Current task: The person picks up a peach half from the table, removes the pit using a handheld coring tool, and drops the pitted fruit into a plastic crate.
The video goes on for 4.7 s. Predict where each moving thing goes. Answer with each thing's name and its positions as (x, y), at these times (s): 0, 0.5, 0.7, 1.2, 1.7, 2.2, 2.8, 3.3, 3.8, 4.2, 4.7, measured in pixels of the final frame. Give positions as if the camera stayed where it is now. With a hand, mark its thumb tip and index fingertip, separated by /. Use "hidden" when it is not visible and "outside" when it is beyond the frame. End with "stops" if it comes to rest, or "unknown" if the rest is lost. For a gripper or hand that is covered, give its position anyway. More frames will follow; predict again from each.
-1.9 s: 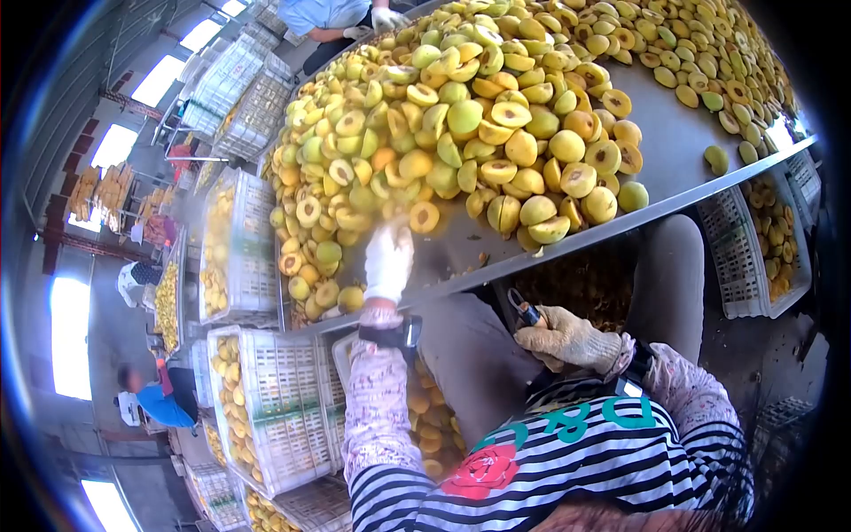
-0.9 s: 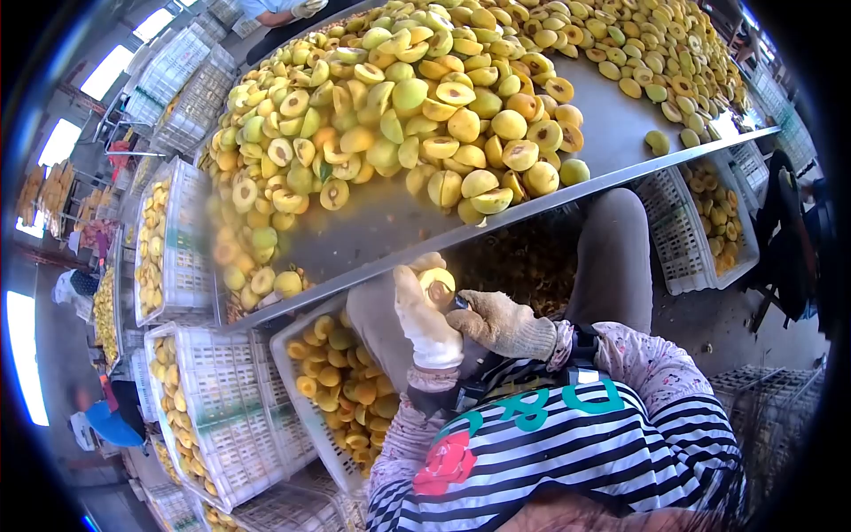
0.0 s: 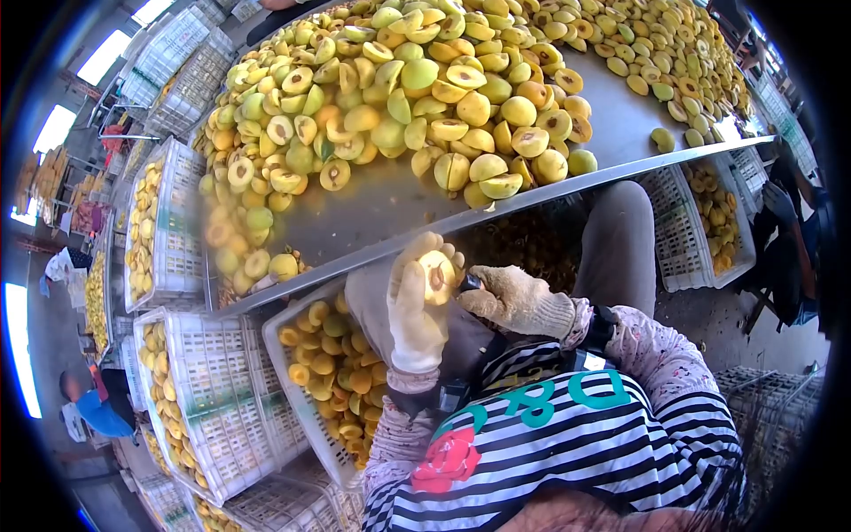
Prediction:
metal coring tool with dark handle: (467, 282) (461, 298) (455, 295) (456, 295) (475, 267) (481, 252) (518, 232) (508, 234) (465, 289) (458, 298) (468, 300)
yellow peach half: (435, 277) (441, 286) (437, 281) (454, 276) (365, 305) hidden hidden hidden hidden hidden hidden
yellow peach half: (453, 172) (453, 172) (453, 172) (453, 172) (453, 172) (453, 172) (477, 242) (492, 234) (444, 274) (442, 283) (460, 280)
left hand: (400, 261)/(431, 239) (418, 259)/(452, 258) (419, 249)/(443, 230) (434, 245)/(453, 226) (347, 298)/(345, 275) (390, 189)/(392, 180) (472, 227)/(475, 204) (513, 272)/(514, 264) (405, 269)/(434, 242) (400, 264)/(441, 252) (456, 250)/(471, 226)
right hand: (457, 301)/(467, 292) (459, 317)/(461, 292) (450, 316)/(472, 332) (467, 297)/(479, 333) (481, 274)/(491, 308) (486, 265)/(494, 298) (512, 255)/(504, 257) (492, 251)/(487, 260) (462, 308)/(465, 300) (447, 318)/(448, 307) (464, 321)/(470, 330)

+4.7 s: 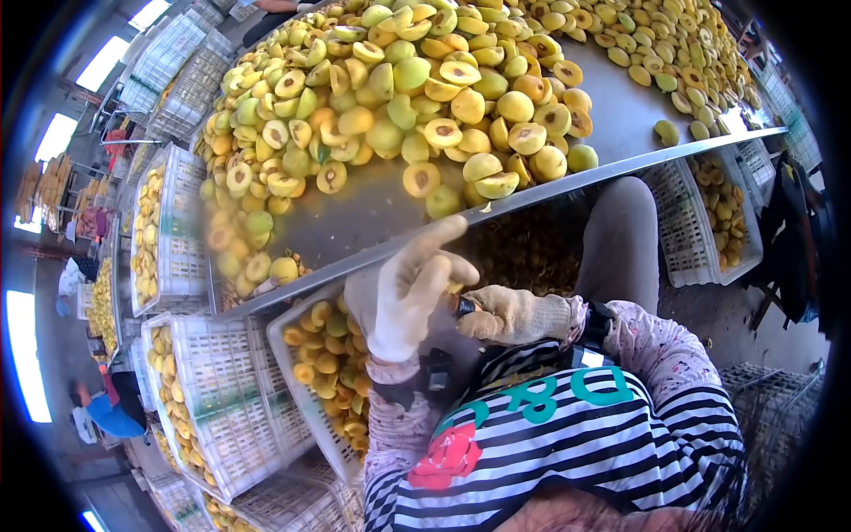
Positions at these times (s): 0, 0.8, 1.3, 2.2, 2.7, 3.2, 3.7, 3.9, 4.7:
metal coring tool with dark handle: (463, 305) (452, 316) (448, 338) (515, 231) (489, 264) (459, 300) (453, 312) (446, 322) (476, 253)
yellow peach half: (452, 286) (445, 296) (445, 307) hidden hidden hidden hidden hidden hidden
greenish-yellow peach half: (443, 201) (443, 201) (443, 201) (448, 190) (435, 250) (438, 281) (437, 293) (441, 301) hidden
left hand: (444, 258)/(462, 231) (440, 270)/(472, 259) (440, 270)/(477, 258) (464, 196)/(439, 176) (391, 227)/(437, 212) (407, 255)/(442, 257) (431, 265)/(454, 266) (435, 268)/(465, 270) (321, 242)/(321, 239)
right hand: (458, 326)/(465, 334) (446, 327)/(470, 354) (465, 331)/(485, 365) (518, 244)/(521, 283) (498, 285)/(503, 305) (445, 321)/(445, 316) (444, 332)/(456, 326) (441, 338)/(459, 350) (484, 268)/(493, 300)

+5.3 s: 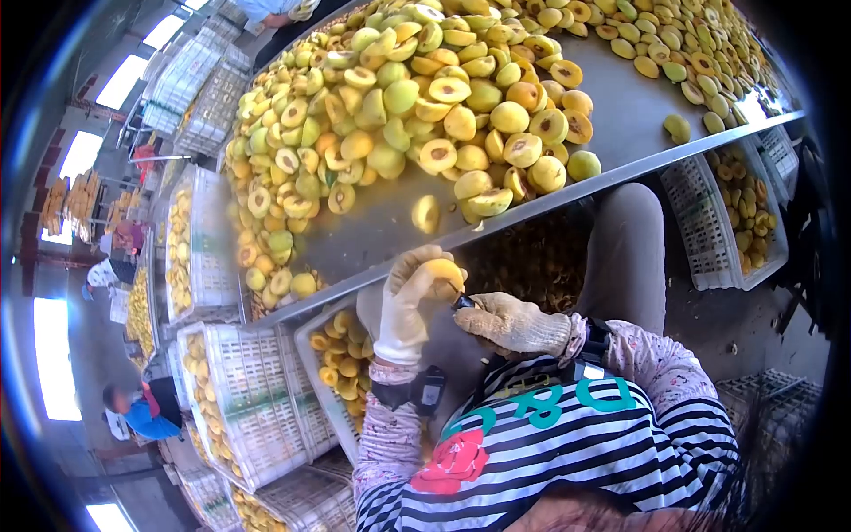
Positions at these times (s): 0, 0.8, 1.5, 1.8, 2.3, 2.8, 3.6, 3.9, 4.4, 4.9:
metal coring tool with dark handle: (463, 302) (441, 315) (423, 327) (441, 325) (466, 276) (454, 286) (449, 311) (441, 317) (462, 321) (499, 273)
yellow peach half: (443, 274) (410, 304) (403, 309) (425, 305) (373, 315) hidden hidden hidden hidden hidden
notched yellow peach half: (425, 214) (425, 214) (425, 214) (425, 214) (425, 214) (425, 214) (442, 289) (442, 294) (479, 300) (449, 324)
left hand: (433, 264)/(436, 252) (390, 279)/(417, 280) (378, 297)/(388, 272) (409, 268)/(431, 253) (342, 302)/(351, 274) (359, 256)/(346, 240) (373, 281)/(414, 277) (373, 281)/(416, 283) (433, 272)/(464, 305) (371, 321)/(406, 322)
right hand: (458, 318)/(469, 335) (426, 338)/(438, 318) (423, 334)/(444, 362) (431, 339)/(454, 358) (475, 281)/(479, 320) (456, 300)/(468, 333) (434, 330)/(447, 324) (423, 337)/(434, 322) (464, 336)/(489, 356) (501, 286)/(513, 319)

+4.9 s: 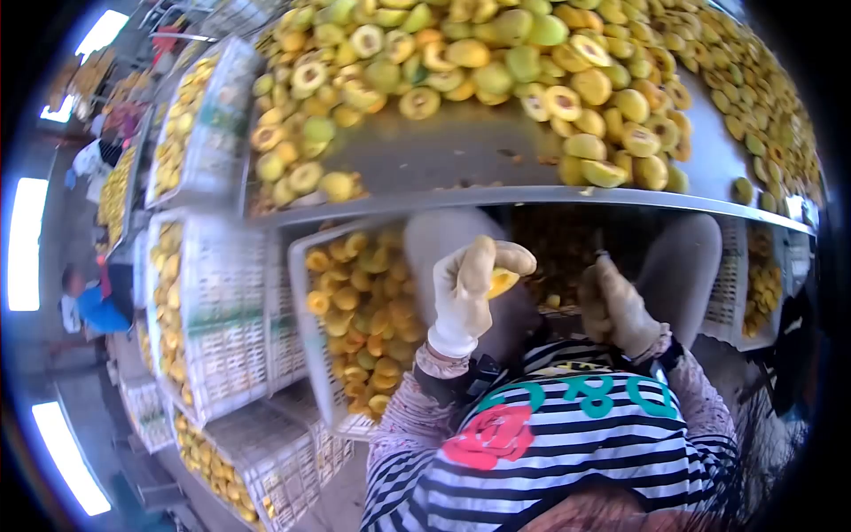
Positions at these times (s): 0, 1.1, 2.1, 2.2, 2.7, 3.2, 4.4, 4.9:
metal coring tool with dark handle: (598, 247) (596, 234) (594, 256) (592, 261) (571, 266) (590, 254) (585, 238) (562, 233)
yellow peach half: (420, 102) (426, 103) (567, 258) (568, 257) (560, 241) (594, 225) (474, 273) hidden
left hand: (484, 256)/(512, 269) (449, 126)/(436, 108) (569, 284)/(574, 238) (568, 278)/(573, 232) (536, 212)/(551, 204) (577, 194)/(588, 198) (445, 248)/(479, 248) (336, 235)/(325, 225)
right hand: (598, 262)/(595, 299) (591, 257)/(587, 286) (580, 277)/(587, 241) (582, 278)/(588, 243) (566, 281)/(552, 287) (581, 269)/(561, 267) (585, 252)/(577, 287) (559, 249)/(556, 276)

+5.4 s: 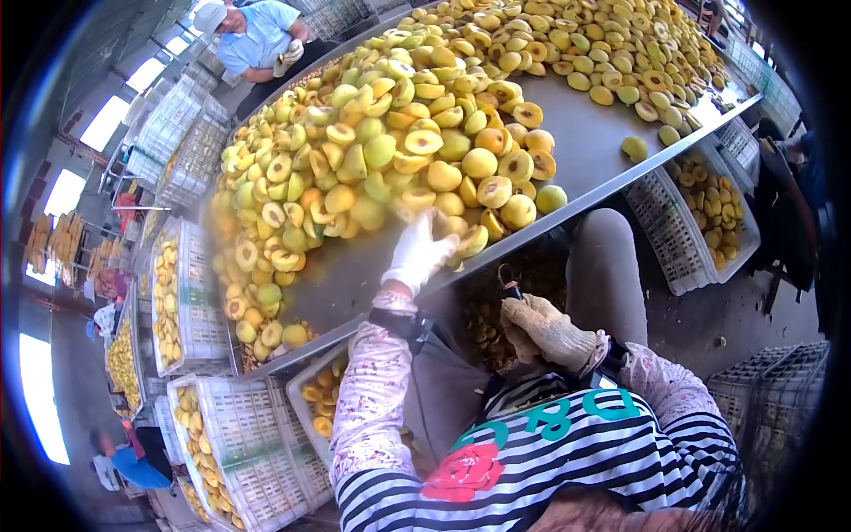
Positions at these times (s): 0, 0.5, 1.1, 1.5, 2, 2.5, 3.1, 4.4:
metal coring tool with dark handle: (511, 285) (494, 294) (439, 335) (445, 335) (454, 335) (445, 352) (423, 367) (444, 297)
yellow peach half: (452, 227) (422, 246) (419, 327) (426, 316) (439, 315) (437, 338) (427, 351) hidden
left hand: (454, 235)/(442, 225) (422, 251)/(414, 229) (393, 319)/(403, 306) (389, 295)/(415, 292) (419, 312)/(437, 304) (414, 319)/(438, 335) (401, 328)/(427, 346) (326, 354)/(323, 351)
right hand: (504, 305)/(514, 326) (497, 314)/(503, 328) (428, 349)/(436, 356) (433, 351)/(441, 358) (447, 349)/(453, 359) (441, 368)/(463, 384) (434, 372)/(451, 397) (450, 305)/(452, 335)

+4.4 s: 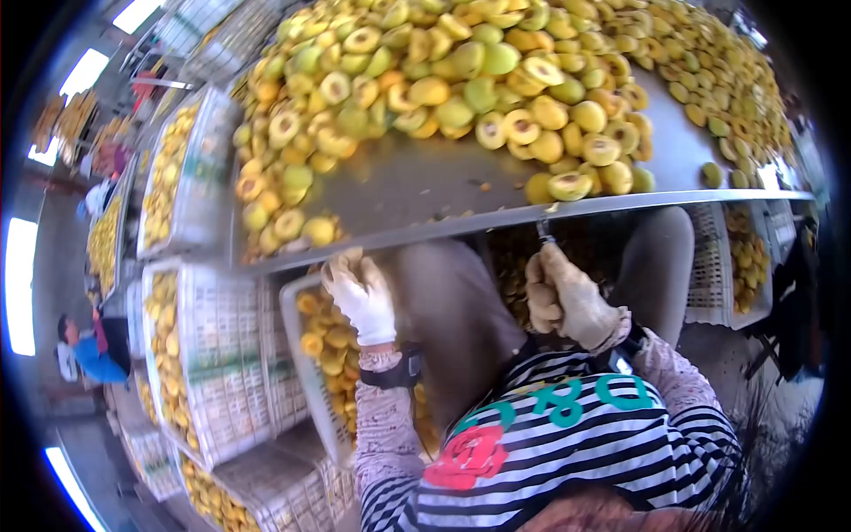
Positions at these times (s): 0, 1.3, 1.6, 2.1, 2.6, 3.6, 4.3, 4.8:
metal coring tool with dark handle: (544, 233) (536, 271) (544, 275) (546, 295) (527, 281) (618, 224) (556, 262) (519, 300)
greenish-yellow peach half: (569, 186) (527, 246) (548, 245) (562, 271) (418, 287) hidden hidden hidden
yellow peach half: (540, 189) (540, 189) (540, 189) (540, 189) (540, 189) (540, 189) (496, 234) (498, 279)
left hand: (361, 262)/(358, 257) (494, 213)/(524, 216) (531, 233)/(549, 220) (565, 247)/(587, 242) (397, 264)/(405, 242) (524, 180)/(519, 174) (487, 230)/(512, 190) (498, 251)/(521, 253)
right hand: (549, 244)/(539, 278) (529, 284)/(520, 297) (540, 296)/(531, 325) (541, 313)/(543, 336) (544, 280)/(553, 325) (620, 238)/(608, 275) (558, 288)/(554, 306) (511, 319)/(507, 313)

